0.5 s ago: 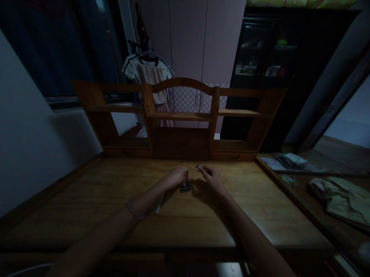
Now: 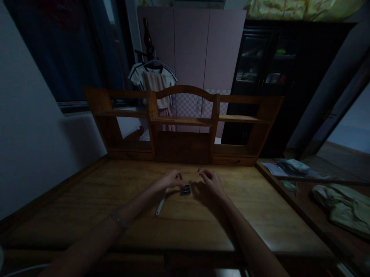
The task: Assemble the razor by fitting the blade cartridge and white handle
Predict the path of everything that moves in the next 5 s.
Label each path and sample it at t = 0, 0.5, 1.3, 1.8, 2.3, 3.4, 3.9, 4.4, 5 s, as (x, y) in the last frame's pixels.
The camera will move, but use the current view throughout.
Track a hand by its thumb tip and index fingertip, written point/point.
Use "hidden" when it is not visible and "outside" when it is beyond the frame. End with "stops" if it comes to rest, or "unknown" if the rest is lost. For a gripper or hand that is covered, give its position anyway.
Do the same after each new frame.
black and silver razor handle: (202, 173) (202, 189) (201, 173) (203, 168) (200, 170) (200, 174) stops
long white-handled brush: (162, 200) (166, 194) (175, 168) (174, 168) (184, 167) (183, 168) (181, 166) (180, 165) (183, 168)
left hand: (183, 185)/(182, 180) (169, 191)/(165, 189) (176, 169)/(177, 171) (174, 169)/(177, 168) (181, 173)/(183, 167) (180, 173)/(182, 166) (178, 171)/(180, 164) (177, 170)/(179, 165) (180, 171)/(182, 168)
right hand: (202, 173)/(201, 176) (196, 181)/(194, 185) (200, 172)/(198, 174) (203, 169)/(201, 170) (202, 169)/(199, 174) (199, 171)/(196, 176) (202, 169)/(198, 176) stops

